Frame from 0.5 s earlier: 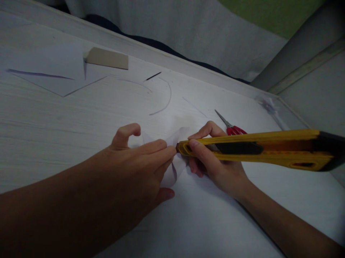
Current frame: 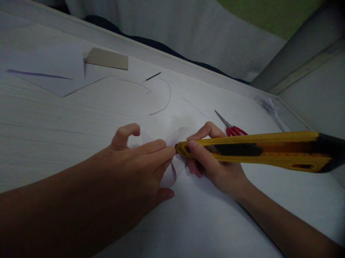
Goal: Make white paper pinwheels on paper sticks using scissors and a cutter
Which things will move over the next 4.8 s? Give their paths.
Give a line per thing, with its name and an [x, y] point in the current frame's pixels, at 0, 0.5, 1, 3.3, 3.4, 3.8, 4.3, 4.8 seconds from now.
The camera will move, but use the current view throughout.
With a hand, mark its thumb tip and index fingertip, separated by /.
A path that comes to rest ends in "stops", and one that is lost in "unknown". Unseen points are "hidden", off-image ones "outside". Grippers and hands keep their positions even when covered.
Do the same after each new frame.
yellow utility knife: [256, 150] [255, 146] [249, 162] [205, 146] stops
white paper pinwheel head: hidden hidden [175, 156] hidden hidden [171, 165] [166, 179] [163, 178]
right hand: [191, 143]/[196, 145] [195, 140]/[197, 142] [216, 128]/[207, 114] unknown

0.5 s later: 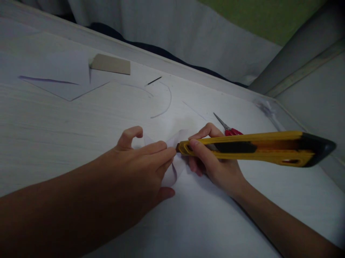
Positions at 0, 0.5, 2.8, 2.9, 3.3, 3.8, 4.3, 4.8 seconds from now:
yellow utility knife: [250, 148] [245, 162] [204, 148] stops
white paper pinwheel head: hidden [176, 157] hidden hidden [172, 166] [167, 178] [165, 178] [166, 176]
right hand: [194, 142]/[197, 144] [214, 131]/[205, 118] unknown

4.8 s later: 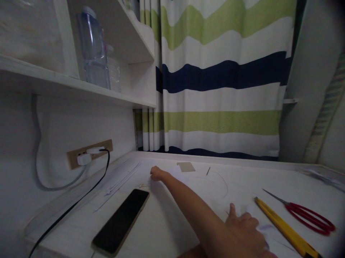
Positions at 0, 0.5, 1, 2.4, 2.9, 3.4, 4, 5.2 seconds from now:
white paper pinwheel head: [263, 229] [265, 227] [267, 225] [267, 231] [264, 226] [264, 226] [263, 224] [263, 222]
small pale pin: hidden hidden [251, 193] [259, 218] [258, 214] [259, 215] [260, 216] [258, 213]
right hand: [148, 178]/[149, 175] [172, 166]/[172, 163] [253, 189]/[250, 190] [263, 218]/[263, 222] [263, 216]/[262, 220] [263, 216]/[264, 220] [264, 216]/[270, 220] [261, 215]/[264, 218]

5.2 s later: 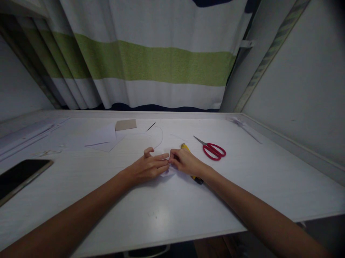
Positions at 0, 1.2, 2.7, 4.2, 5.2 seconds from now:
white paper pinwheel head: [169, 167] [169, 164] [169, 145] [164, 150] [179, 139]
left hand: [165, 166]/[168, 169] [165, 166]/[167, 168] [158, 148]/[155, 139] [160, 153]/[162, 149] [10, 152]/[7, 148]
right hand: [172, 161]/[173, 163] [170, 159]/[171, 162] [172, 144]/[170, 142] [169, 149]/[166, 147] [187, 142]/[180, 141]

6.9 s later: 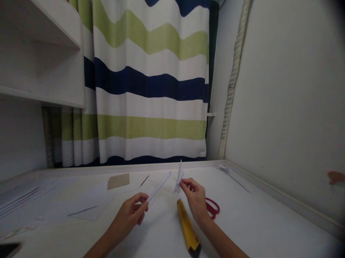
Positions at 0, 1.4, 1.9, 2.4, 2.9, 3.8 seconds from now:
white paper pinwheel head: [179, 178] [177, 184] [179, 183] [180, 184] [175, 182] [153, 161]
white rolled paper stick: [154, 193] [158, 199] [159, 201] [161, 204] [158, 203] [149, 216]
left hand: [150, 203]/[148, 204] [155, 210]/[156, 209] [157, 213]/[157, 211] [158, 216]/[159, 216] [157, 212]/[159, 211] [153, 201]/[155, 198]
right hand: [180, 183]/[179, 184] [178, 185]/[178, 189] [179, 191]/[179, 193] [179, 192]/[180, 195] [177, 186]/[174, 186] [144, 230]/[148, 236]

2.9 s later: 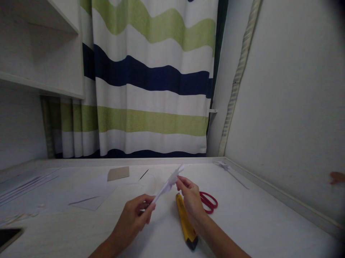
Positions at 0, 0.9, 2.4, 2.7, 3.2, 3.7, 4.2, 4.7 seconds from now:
yellow utility knife: [185, 221] [185, 221] [185, 221] [185, 221] [178, 224] [132, 208] [128, 213] [119, 211]
white paper pinwheel head: [175, 176] [153, 155] hidden [213, 167] stops
white rolled paper stick: [158, 196] [149, 208] hidden [232, 187] stops
left hand: [157, 204]/[159, 203] [153, 193]/[155, 191] [158, 204]/[158, 205] [156, 205]/[157, 209] [152, 209]/[153, 215] [154, 207]/[160, 215] [154, 211]/[156, 218] [152, 210]/[158, 208]
right hand: [177, 180]/[174, 179] [143, 221]/[147, 226] unknown

